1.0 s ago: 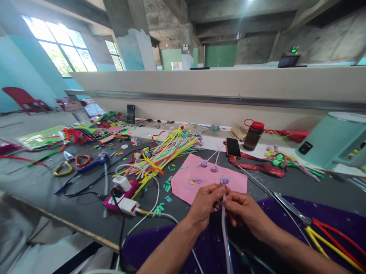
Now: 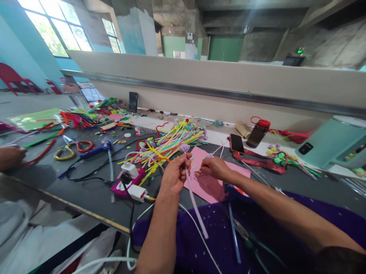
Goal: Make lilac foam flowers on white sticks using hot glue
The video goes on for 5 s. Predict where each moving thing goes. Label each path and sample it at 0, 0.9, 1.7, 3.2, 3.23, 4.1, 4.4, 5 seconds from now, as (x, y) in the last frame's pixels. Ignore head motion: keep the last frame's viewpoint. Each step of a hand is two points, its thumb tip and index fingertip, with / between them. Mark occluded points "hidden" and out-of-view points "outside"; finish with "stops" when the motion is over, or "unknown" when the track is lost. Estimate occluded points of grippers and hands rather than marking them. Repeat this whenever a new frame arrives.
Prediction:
lilac flower on long pale stem: (189, 185) (210, 188) (220, 192) (221, 191) (221, 191) (221, 194) stops
left hand: (188, 156)/(191, 157) (208, 166)/(212, 167) (221, 172)/(222, 178) (223, 173)/(223, 183) (223, 173)/(223, 183) (224, 175)/(223, 186) stops
right hand: (202, 169)/(202, 171) (220, 175)/(218, 175) (227, 170)/(226, 172) (226, 175)/(225, 178) (226, 175)/(225, 178) (227, 175)/(226, 179) stops

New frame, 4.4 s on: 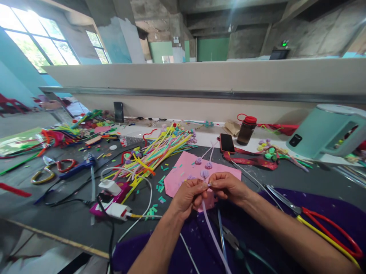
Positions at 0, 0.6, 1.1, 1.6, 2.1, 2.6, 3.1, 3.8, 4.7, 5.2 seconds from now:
lilac flower on long pale stem: (204, 205) (204, 207) (199, 205) (195, 199) (196, 204) (198, 204) (199, 204) (198, 204) (197, 212) (197, 215)
blue hot glue gun: (218, 203) (218, 203) (222, 198) (234, 183) (229, 189) (227, 193) (226, 191) (226, 192) (223, 207) (223, 207)
small lilac petal: (208, 183) (209, 184) (201, 180) (200, 179) (199, 179) (202, 180) (202, 181) (201, 181) (209, 192) (220, 186)
left hand: (208, 185)/(205, 194) (209, 184)/(206, 194) (201, 180)/(198, 186) (196, 178)/(195, 186) (199, 179)/(198, 189) (201, 182)/(202, 185) (201, 182)/(201, 186) (201, 182)/(201, 187) (207, 191)/(206, 197) (210, 193)/(209, 201)
right hand: (211, 185)/(213, 187) (212, 185)/(212, 187) (235, 209)/(229, 194) (241, 194)/(232, 188) (233, 206)/(224, 204) (232, 208)/(229, 215) (231, 206)/(230, 215) (233, 207)/(229, 215) (216, 196)/(211, 192) (222, 187)/(220, 190)

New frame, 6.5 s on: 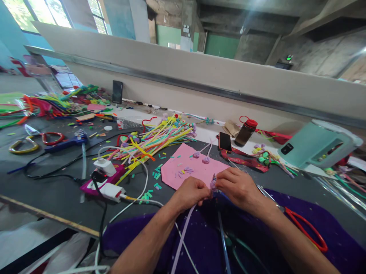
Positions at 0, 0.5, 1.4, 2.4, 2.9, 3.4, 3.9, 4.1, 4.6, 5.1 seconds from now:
lilac flower on long pale stem: (192, 209) (191, 210) (196, 199) (193, 205) (193, 207) (195, 203) (205, 186) (210, 194) (211, 198) (205, 202)
left hand: (210, 194)/(207, 202) (211, 194)/(208, 201) (208, 179)/(210, 186) (215, 196)/(213, 207) (214, 197)/(214, 208) (214, 191)/(214, 202) (202, 171)/(207, 172) (207, 175)/(213, 175) (207, 178)/(210, 177) (208, 182)/(207, 184)
right hand: (220, 188)/(216, 189) (219, 189)/(216, 192) (221, 178)/(216, 167) (217, 205)/(215, 193) (219, 201)/(215, 194) (222, 203)/(213, 181) (207, 191)/(201, 187) (207, 185)/(207, 192) (208, 188)/(207, 195) (204, 203)/(206, 208)

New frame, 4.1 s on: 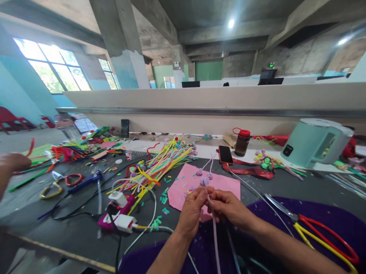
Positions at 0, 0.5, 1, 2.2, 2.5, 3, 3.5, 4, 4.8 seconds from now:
lilac flower on long pale stem: (212, 209) (214, 214) (209, 218) (211, 225) (213, 231) (195, 235) (199, 228) (207, 214) (215, 215)
left hand: (207, 191)/(213, 191) (208, 194)/(211, 193) (209, 198)/(209, 200) (215, 205)/(217, 210) (216, 214)/(221, 221) (197, 215)/(209, 222) (201, 216)/(206, 215) (207, 196)/(213, 202) (212, 195)/(213, 199)
right hand: (208, 201)/(210, 208) (209, 204)/(210, 211) (209, 219)/(212, 225) (216, 237)/(221, 242) (218, 210)/(221, 216) (180, 183)/(177, 184) (180, 183)/(178, 184) (211, 189)/(210, 188) (214, 191)/(215, 192)

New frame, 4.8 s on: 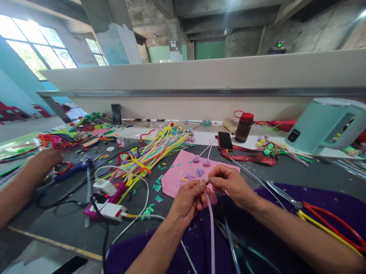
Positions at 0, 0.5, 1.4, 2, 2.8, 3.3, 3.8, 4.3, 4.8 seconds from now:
lilac flower on long pale stem: (209, 205) (210, 208) (212, 209) (208, 211) (201, 209) (204, 211) (199, 216) (196, 218) (196, 219)
blue hot glue gun: (222, 201) (222, 201) (222, 201) (222, 201) (244, 180) (240, 190) (231, 208) (224, 206) (223, 205)
small lilac petal: (208, 182) (208, 187) (213, 189) (208, 186) (202, 186) (207, 187) (205, 187) (203, 188) (203, 189)
left hand: (207, 184)/(208, 188) (209, 185)/(212, 196) (213, 188)/(212, 196) (207, 184)/(208, 194) (201, 183)/(203, 195) (207, 186)/(205, 196) (202, 191)/(204, 198) (198, 193)/(204, 196) (199, 193)/(205, 197)
right hand: (210, 180)/(210, 180) (209, 186)/(211, 189) (216, 188)/(215, 190) (226, 179)/(226, 186) (248, 191)/(236, 187) (241, 206)/(233, 208) (233, 222)/(230, 216) (227, 219)/(229, 220) (227, 216)/(231, 221)

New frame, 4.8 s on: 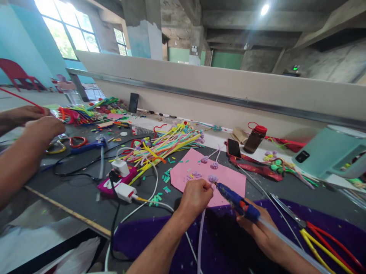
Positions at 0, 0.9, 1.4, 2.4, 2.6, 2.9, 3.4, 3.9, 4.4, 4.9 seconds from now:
lilac flower on long pale stem: (204, 213) (203, 213) (203, 213) (211, 215) (214, 217) (214, 219) (207, 221) (201, 226) stops
blue hot glue gun: (238, 202) (235, 203) (237, 203) (231, 201) stops
small lilac petal: (213, 187) (213, 188) (213, 187) (226, 197) (230, 202) (231, 205) (239, 200) (234, 201) (230, 201) (230, 202)
left hand: (209, 190)/(214, 195) (209, 190)/(213, 195) (208, 190)/(213, 196) (224, 195)/(219, 204) (228, 200)/(222, 207) (229, 203)/(223, 210) (227, 202)/(222, 212) (224, 207)/(222, 217) stops
right hand: (238, 215)/(239, 221) (237, 218)/(237, 220) (237, 217)/(238, 221) (241, 206)/(236, 198) (236, 206)/(233, 203) (235, 208)/(234, 205) (244, 202)/(241, 204) (239, 203)/(237, 204) (236, 204)/(232, 205) (237, 204)/(234, 205)

